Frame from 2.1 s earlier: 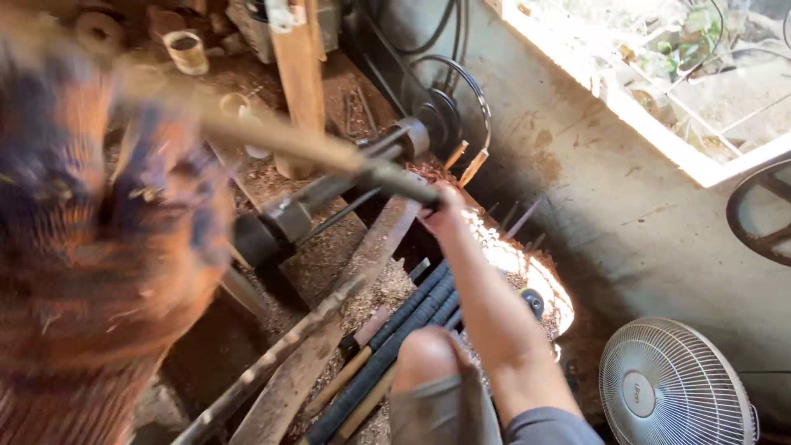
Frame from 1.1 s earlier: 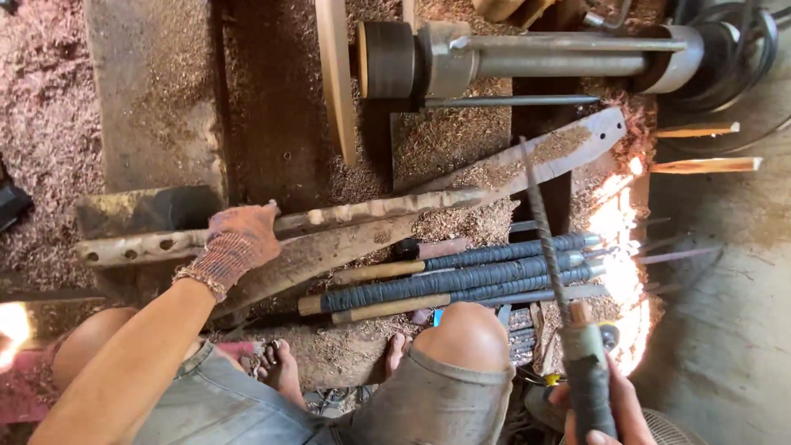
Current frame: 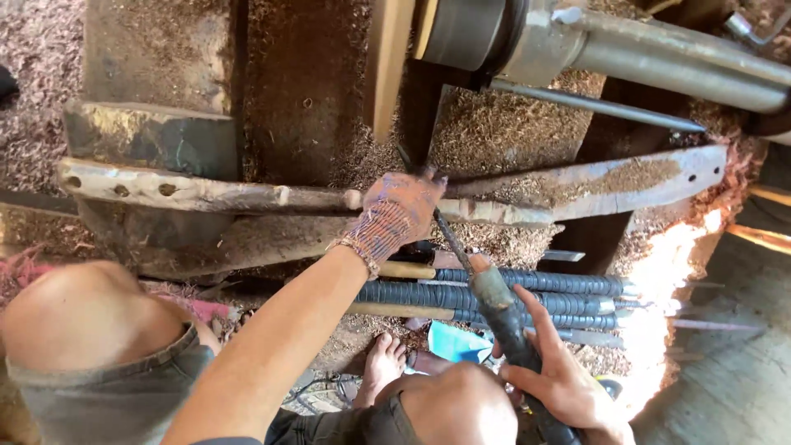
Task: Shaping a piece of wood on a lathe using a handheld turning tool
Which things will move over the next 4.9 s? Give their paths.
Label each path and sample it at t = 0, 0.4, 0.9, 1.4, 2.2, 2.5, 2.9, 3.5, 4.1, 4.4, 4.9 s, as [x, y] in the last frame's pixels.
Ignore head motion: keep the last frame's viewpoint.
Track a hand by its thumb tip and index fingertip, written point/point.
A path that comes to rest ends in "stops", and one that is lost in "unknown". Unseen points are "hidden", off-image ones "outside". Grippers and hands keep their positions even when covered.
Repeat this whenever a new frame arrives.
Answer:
left hand: [415, 213]/[441, 184] [425, 213]/[432, 189] [427, 215]/[426, 199] [427, 223]/[424, 203] [423, 222]/[425, 201] [425, 220]/[424, 196] [427, 218]/[424, 196] [427, 224]/[422, 205] stops
right hand: [502, 370]/[515, 287] [502, 366]/[504, 284] [516, 363]/[510, 279] [524, 361]/[514, 275] [514, 362]/[508, 280] [505, 364]/[505, 282] [516, 363]/[509, 279] [529, 361]/[514, 275] [535, 357]/[518, 272] [533, 359]/[518, 272] [516, 363]/[509, 279]

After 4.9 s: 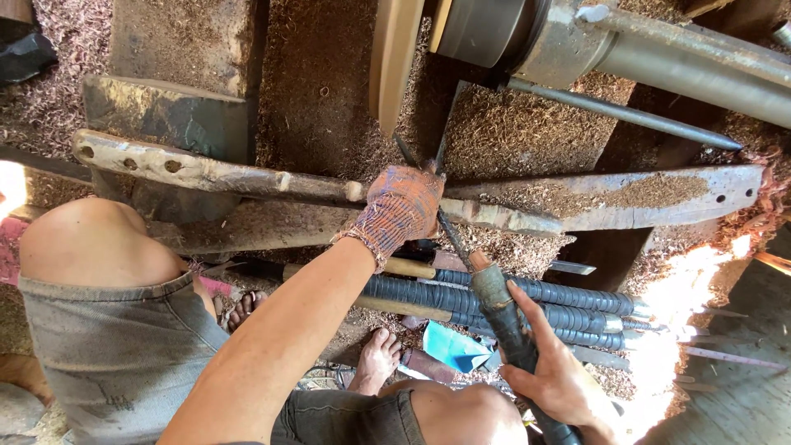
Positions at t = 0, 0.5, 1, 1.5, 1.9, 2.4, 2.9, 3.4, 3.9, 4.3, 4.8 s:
left hand: [429, 219]/[427, 201] [426, 214]/[432, 189] [429, 210]/[433, 189] [428, 214]/[432, 189] [428, 211]/[432, 192] [427, 218]/[429, 193] [429, 216]/[431, 187] [427, 212]/[435, 180] [424, 211]/[432, 182] [424, 210]/[432, 186] [426, 213]/[429, 192]
right hand: [506, 372]/[509, 285] [489, 370]/[501, 290] [492, 369]/[503, 288] [505, 370]/[509, 285] [512, 369]/[511, 281] [522, 367]/[514, 276] [515, 369]/[513, 280] [489, 369]/[499, 287] [482, 368]/[496, 289] [489, 368]/[500, 287] [500, 366]/[506, 283]

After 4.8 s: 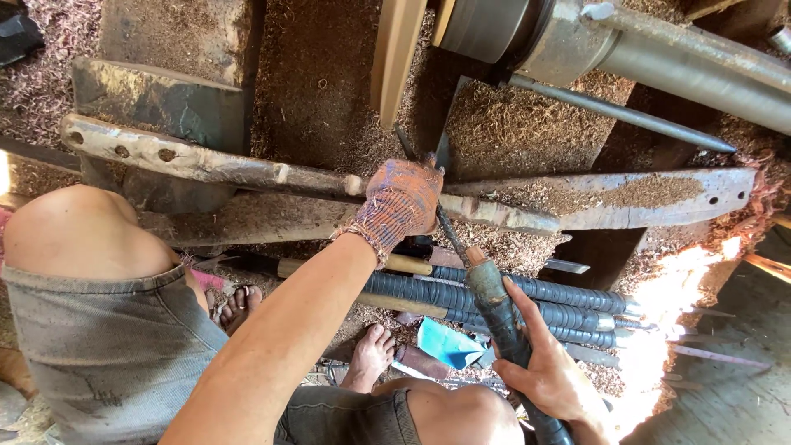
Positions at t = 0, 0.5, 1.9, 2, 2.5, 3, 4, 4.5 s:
left hand: [427, 211]/[430, 190] [427, 213]/[426, 192] [427, 209]/[439, 172] [426, 209]/[441, 172] [425, 206]/[429, 195] [428, 209]/[434, 183] [428, 212]/[428, 193] [427, 212]/[431, 176]
right hand: [498, 365]/[505, 282] [509, 364]/[510, 278] [478, 368]/[494, 285] [472, 367]/[491, 285] [482, 367]/[497, 284] [496, 366]/[506, 280] [521, 362]/[516, 271] [490, 364]/[504, 278]

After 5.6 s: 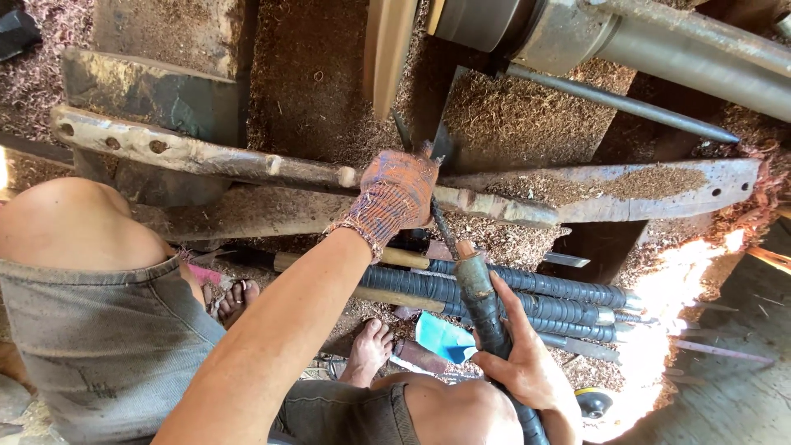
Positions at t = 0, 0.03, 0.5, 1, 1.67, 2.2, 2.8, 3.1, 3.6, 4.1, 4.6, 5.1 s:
turning tool with black wrapped handle: [473, 277] [473, 277] [477, 276] [483, 272] [491, 267] [481, 272] [470, 279] [472, 277] [478, 275] [481, 273] [486, 270] [491, 267]
left hand: [419, 201]/[430, 167] [419, 201]/[429, 170] [420, 203]/[429, 165] [428, 205]/[424, 180] [423, 207]/[423, 184] [416, 203]/[426, 173] [419, 201]/[431, 169] [423, 202]/[431, 161] [430, 206]/[436, 163] [426, 206]/[429, 170] [432, 211]/[424, 179] [428, 210]/[421, 177]
right hand: [478, 357]/[492, 275] [478, 357]/[492, 275] [485, 358]/[497, 273] [497, 357]/[503, 269] [509, 357]/[508, 264] [491, 361]/[501, 270] [468, 358]/[486, 275] [473, 356]/[488, 274] [486, 357]/[495, 272] [491, 356]/[501, 269] [501, 357]/[504, 267] [511, 356]/[507, 262]

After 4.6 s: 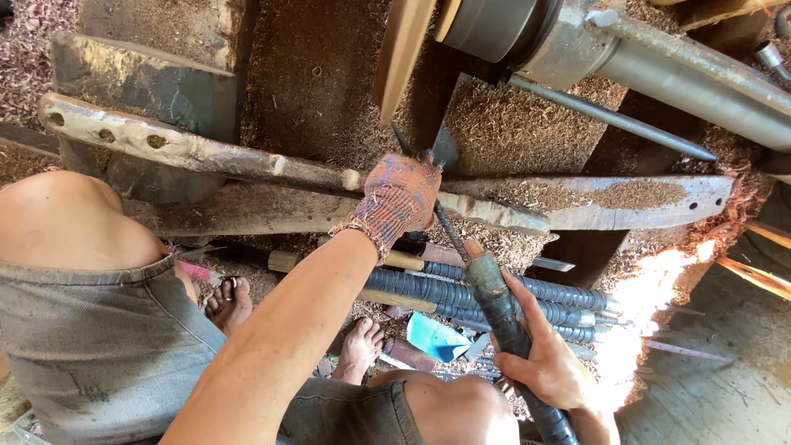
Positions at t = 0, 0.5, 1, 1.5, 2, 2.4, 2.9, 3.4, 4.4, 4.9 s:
turning tool with black wrapped handle: [484, 277] [490, 274] [487, 274] [472, 283] [469, 283] [473, 282] [480, 277] [481, 276] [489, 272] [482, 276]
left hand: [435, 217]/[426, 185] [431, 217]/[424, 183] [425, 212]/[428, 175] [426, 211]/[431, 174] [426, 210]/[435, 169] [423, 206]/[429, 174] [426, 210]/[427, 181] [424, 211]/[427, 182] [425, 210]/[423, 190] [422, 208]/[426, 182]
right hand: [498, 361]/[502, 274] [508, 360]/[506, 270] [500, 364]/[504, 274] [471, 360]/[488, 278] [468, 361]/[486, 279] [477, 360]/[490, 278] [488, 360]/[497, 275] [488, 359]/[497, 273] [508, 359]/[503, 269] [490, 361]/[499, 274]

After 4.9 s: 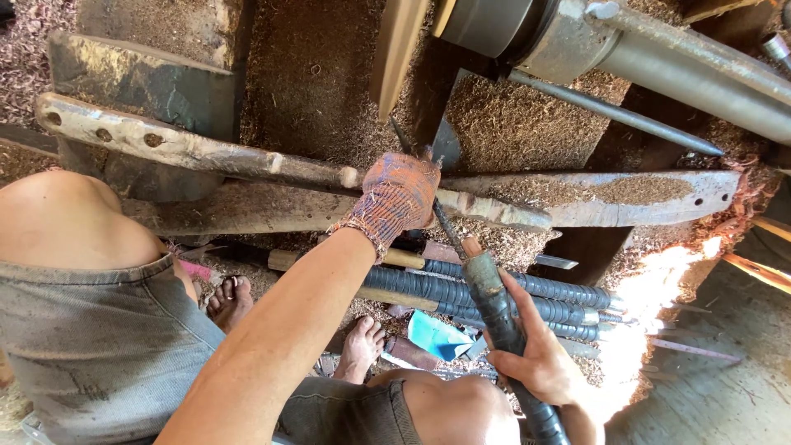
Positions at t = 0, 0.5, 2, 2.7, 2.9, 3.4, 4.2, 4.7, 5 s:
right hand: [490, 360]/[499, 272] [489, 358]/[498, 273] [493, 359]/[501, 271] [477, 358]/[490, 274] [485, 358]/[495, 274] [499, 356]/[501, 270] [517, 354]/[510, 262] [489, 354]/[498, 272] [477, 357]/[491, 276]

